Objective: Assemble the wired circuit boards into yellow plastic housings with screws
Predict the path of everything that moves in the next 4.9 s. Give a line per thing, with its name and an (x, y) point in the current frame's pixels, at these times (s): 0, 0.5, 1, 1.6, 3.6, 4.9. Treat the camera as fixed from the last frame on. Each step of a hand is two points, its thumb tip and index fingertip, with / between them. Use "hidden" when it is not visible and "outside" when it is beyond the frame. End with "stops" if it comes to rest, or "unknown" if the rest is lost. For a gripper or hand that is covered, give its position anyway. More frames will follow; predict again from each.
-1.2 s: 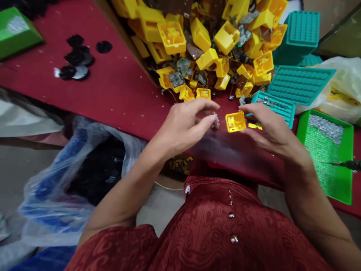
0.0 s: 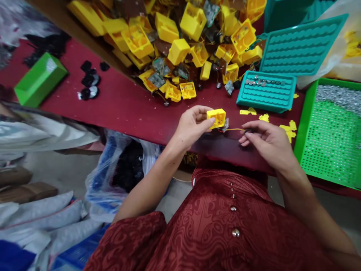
yellow housing with wired board: (216, 118) (219, 136) (211, 140) (199, 142) hidden hidden
left hand: (220, 120)/(215, 113) (215, 143)/(222, 142) (209, 144)/(210, 144) (199, 142)/(195, 138) (200, 107)/(207, 103) (184, 101)/(180, 87)
right hand: (242, 134)/(239, 129) (247, 138)/(244, 133) (245, 141)/(243, 140) (239, 140)/(236, 139) unknown

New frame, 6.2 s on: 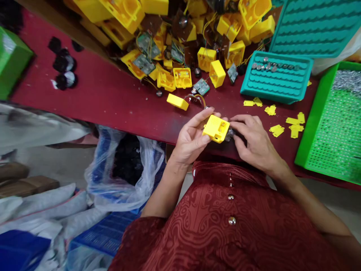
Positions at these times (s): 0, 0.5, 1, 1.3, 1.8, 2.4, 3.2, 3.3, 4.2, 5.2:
yellow housing with wired board: (216, 129) (216, 123) (220, 118) (227, 117) (204, 119) (225, 135) (234, 132) (235, 133) (236, 131) (231, 137)
small wired circuit board: (229, 135) (228, 136) (239, 125) (247, 118) (211, 103) (223, 114) (237, 114) (237, 113) (246, 112) (251, 118)
left hand: (211, 136)/(216, 110) (215, 129)/(213, 108) (203, 131)/(203, 114) (213, 118)/(239, 108) (204, 124)/(205, 112) (225, 128)/(230, 127) (233, 125)/(236, 121) (236, 128)/(237, 121) (255, 136)/(241, 121) (250, 135)/(237, 128)
right hand: (235, 134)/(224, 125) (228, 139)/(224, 125) (226, 133)/(220, 134) (239, 121)/(237, 111) (232, 119)/(229, 119) (248, 128)/(244, 128) (243, 135)/(239, 133) (241, 136)/(237, 135) (262, 134)/(259, 122) (246, 125)/(254, 125)

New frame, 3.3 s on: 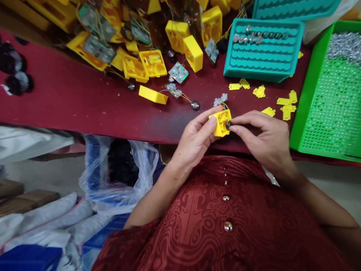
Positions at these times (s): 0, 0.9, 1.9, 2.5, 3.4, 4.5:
yellow housing with wired board: (222, 123) (221, 120) (216, 128) (197, 124) (210, 122) (216, 124)
small wired circuit board: (221, 99) (231, 97) (234, 102) (196, 145) (208, 130) (217, 126)
left hand: (221, 116)/(223, 108) (242, 123)/(227, 108) (235, 123)/(223, 116) (207, 129)/(207, 113) (205, 128)/(211, 107) (224, 128)/(220, 111)
right hand: (229, 125)/(225, 125) (250, 120)/(246, 107) (227, 111)/(239, 110) (205, 146)/(200, 150) (217, 130)/(208, 132) (225, 126)/(218, 126)

